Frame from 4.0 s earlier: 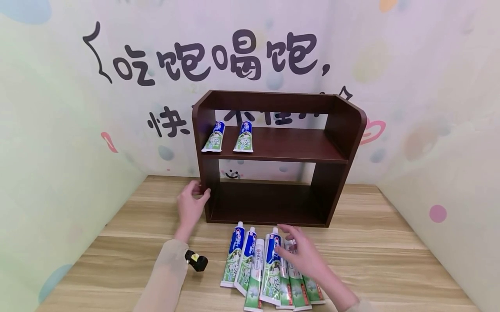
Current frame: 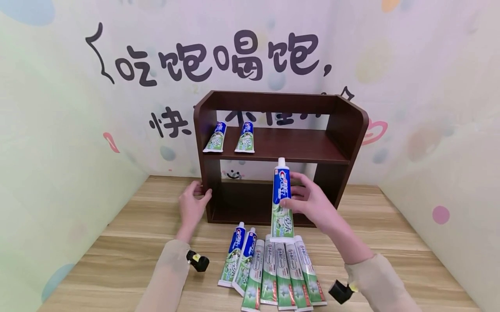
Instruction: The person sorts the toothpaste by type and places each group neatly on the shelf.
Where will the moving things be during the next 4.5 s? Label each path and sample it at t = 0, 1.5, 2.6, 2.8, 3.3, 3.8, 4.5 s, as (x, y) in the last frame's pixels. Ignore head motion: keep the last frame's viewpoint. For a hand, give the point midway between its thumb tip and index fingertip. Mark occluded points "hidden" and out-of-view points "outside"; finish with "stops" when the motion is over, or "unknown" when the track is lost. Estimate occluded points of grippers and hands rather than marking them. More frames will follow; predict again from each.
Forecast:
blue and green Crest toothpaste tube: (282, 202) (287, 133) (292, 110) (289, 115) (282, 127) (282, 130) (279, 135)
right hand: (282, 186) (292, 120) (297, 98) (294, 103) (287, 114) (284, 120) (280, 127)

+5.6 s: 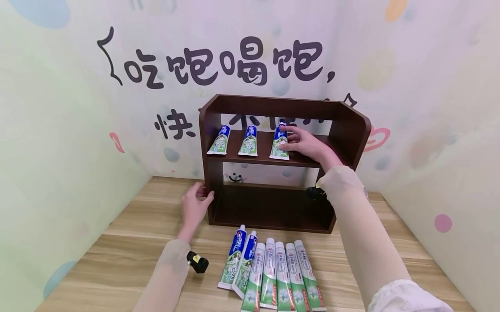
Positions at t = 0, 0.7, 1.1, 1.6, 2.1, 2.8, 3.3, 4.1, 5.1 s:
right hand: (278, 137) (278, 139) (278, 139) (278, 140) (278, 140) (277, 141) (277, 139) (282, 140) (257, 197)

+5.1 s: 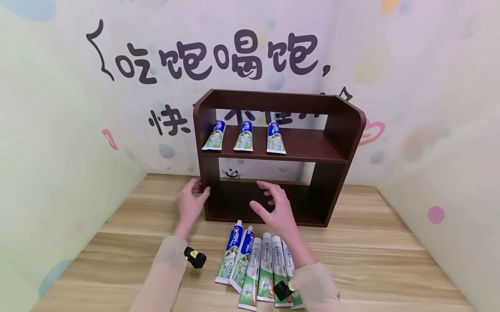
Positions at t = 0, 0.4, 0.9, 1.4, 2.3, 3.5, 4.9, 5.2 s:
blue and green Crest toothpaste tube: (243, 258) (243, 258) (243, 258) (242, 259) (238, 257) (237, 252) (235, 249) (236, 246)
right hand: (254, 192) (250, 210) (246, 227) (240, 238) (233, 237) (237, 232) stops

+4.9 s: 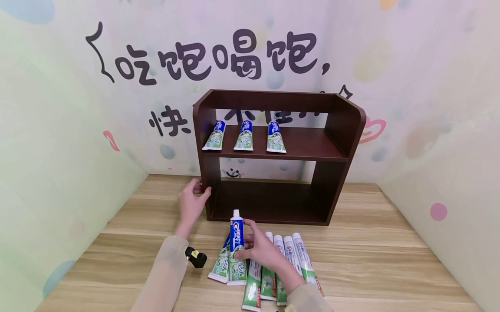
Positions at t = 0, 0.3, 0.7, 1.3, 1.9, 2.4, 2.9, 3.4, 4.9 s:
blue and green Crest toothpaste tube: (237, 249) (238, 245) (240, 236) (244, 229) (247, 223) (253, 213) (258, 207) (265, 198) (296, 144)
right hand: (236, 234) (237, 231) (242, 221) (245, 217) (250, 212) (256, 203) (262, 196) (270, 186) (299, 133)

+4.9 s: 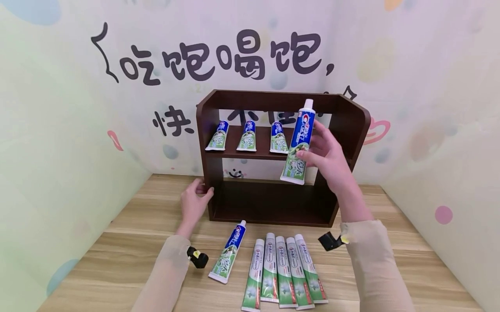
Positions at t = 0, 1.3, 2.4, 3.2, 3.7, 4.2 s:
blue and green Crest toothpaste tube: (299, 145) (307, 123) (306, 128) (305, 135) stops
right hand: (303, 134) (306, 118) (306, 124) (306, 131) (305, 133) (303, 135)

